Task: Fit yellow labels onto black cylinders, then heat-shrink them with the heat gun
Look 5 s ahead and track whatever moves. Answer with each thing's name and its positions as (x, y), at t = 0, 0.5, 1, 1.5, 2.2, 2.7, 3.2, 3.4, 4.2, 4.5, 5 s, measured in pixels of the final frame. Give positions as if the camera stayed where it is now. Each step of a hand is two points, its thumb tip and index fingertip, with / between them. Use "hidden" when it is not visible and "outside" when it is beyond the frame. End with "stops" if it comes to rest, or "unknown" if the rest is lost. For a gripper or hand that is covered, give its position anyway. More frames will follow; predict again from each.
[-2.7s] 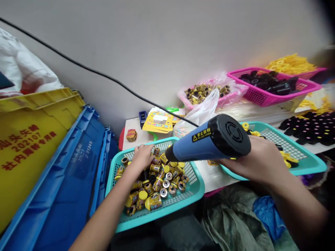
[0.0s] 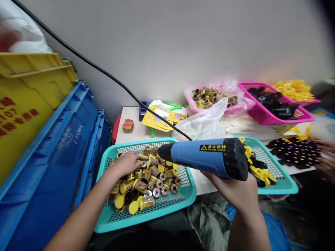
blue and black heat gun: (205, 155) (177, 151) (170, 150) (172, 144) (187, 138) (210, 143) (206, 146) (197, 146) (203, 146) (188, 147) (173, 139)
left hand: (141, 160)/(140, 160) (106, 196)/(111, 190) (102, 199)/(106, 192) (103, 195)/(110, 189) (137, 158)/(137, 159) (141, 160)/(146, 158) (146, 161)/(144, 158) (143, 159)/(145, 156) (143, 164)/(148, 160) (134, 161)/(138, 152) (104, 191)/(101, 183)
right hand: (206, 170)/(217, 170) (182, 164)/(194, 161) (177, 164)/(190, 160) (175, 161)/(189, 157) (186, 157)/(201, 155) (208, 160)/(220, 158) (204, 162)/(219, 163) (197, 162)/(211, 163) (201, 163)/(216, 162) (190, 164)/(204, 160) (175, 155)/(189, 150)

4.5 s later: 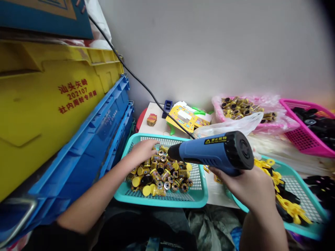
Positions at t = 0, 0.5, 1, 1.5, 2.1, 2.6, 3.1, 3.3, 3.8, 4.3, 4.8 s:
blue and black heat gun: (212, 151) (198, 139) (199, 137) (231, 144) (243, 153) (220, 146) (206, 141) (202, 142) (187, 137) (182, 132) (218, 142)
left hand: (154, 151)/(158, 144) (127, 168)/(125, 161) (126, 168)/(125, 161) (162, 146)/(158, 149) (165, 151)/(165, 150) (156, 149)/(155, 142) (129, 163)/(124, 154) (128, 163)/(125, 155) (127, 163)/(125, 156) (127, 164)/(125, 156) (154, 163)/(156, 155)
right hand: (212, 166)/(226, 169) (200, 154)/(213, 154) (197, 151)/(214, 156) (227, 159)/(246, 167) (240, 169)/(255, 173) (219, 161)/(233, 164) (204, 157)/(219, 159) (198, 156)/(213, 160) (184, 152)/(200, 155) (180, 148)/(195, 149) (219, 156)/(236, 159)

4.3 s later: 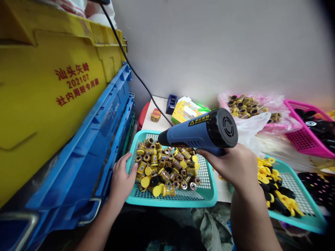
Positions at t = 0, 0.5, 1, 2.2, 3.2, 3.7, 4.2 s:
blue and black heat gun: (200, 132) (239, 144) (273, 159) (260, 159) (238, 157) (238, 155) (234, 154)
left hand: (135, 163)/(132, 154) (166, 163)/(167, 154) (168, 159)/(169, 156) (135, 165)/(136, 161) (133, 165)/(129, 156) stops
right hand: (200, 150)/(213, 150) (242, 159)/(260, 162) (281, 174)/(297, 180) (276, 178)/(289, 188) (242, 174)/(251, 178) (242, 174)/(254, 173) (238, 173)/(254, 178)

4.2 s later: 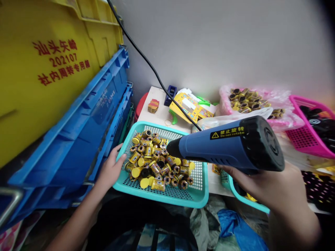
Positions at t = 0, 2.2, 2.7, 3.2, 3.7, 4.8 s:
blue and black heat gun: (227, 146) hidden hidden (214, 116) (201, 116) (213, 120)
teal plastic basket: (162, 165) (174, 162) stops
pile of yellow-labelled black cylinders: (158, 161) (172, 163) stops
left hand: (125, 154)/(123, 144) (129, 158)/(129, 152) (133, 160)/(133, 153) stops

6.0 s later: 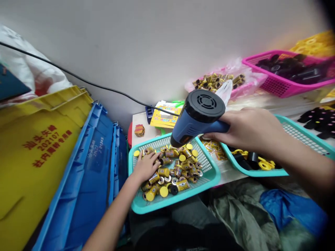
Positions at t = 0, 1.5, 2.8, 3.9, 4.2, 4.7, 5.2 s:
blue and black heat gun: (196, 117) (204, 138) (203, 133) (181, 129) stops
teal plastic basket: (172, 172) (149, 187) (149, 186) (151, 183) (155, 183) (160, 184) (161, 186)
pile of yellow-labelled black cylinders: (169, 171) (149, 183) (150, 183) (152, 180) (156, 182) (160, 183) (161, 184)
left hand: (163, 164)/(164, 155) (123, 199)/(118, 193) (144, 165)/(145, 156) (121, 177)/(119, 169) (122, 182)/(120, 174) (128, 187)/(122, 178) (128, 187)/(123, 179)
right hand: (207, 134)/(212, 122) (206, 150)/(221, 150) (208, 151)/(214, 143) (183, 143)/(198, 141) (184, 144)/(198, 142) (182, 144)/(195, 141) (184, 144)/(196, 139)

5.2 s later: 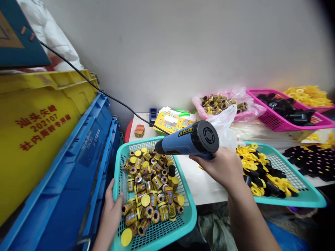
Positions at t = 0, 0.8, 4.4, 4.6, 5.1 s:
blue and black heat gun: (188, 141) (180, 150) (231, 163) (230, 168) (212, 157)
pile of yellow-labelled black cylinders: (152, 191) (154, 189) (152, 185) (153, 184) (151, 187)
left hand: (119, 189)/(114, 179) (123, 193)/(116, 181) (162, 209)/(170, 198) (152, 206)/(157, 196) (120, 198)/(127, 192)
right hand: (192, 155)/(203, 153) (182, 166)/(194, 162) (240, 192)/(261, 185) (237, 191)/(256, 187) (217, 174)/(229, 174)

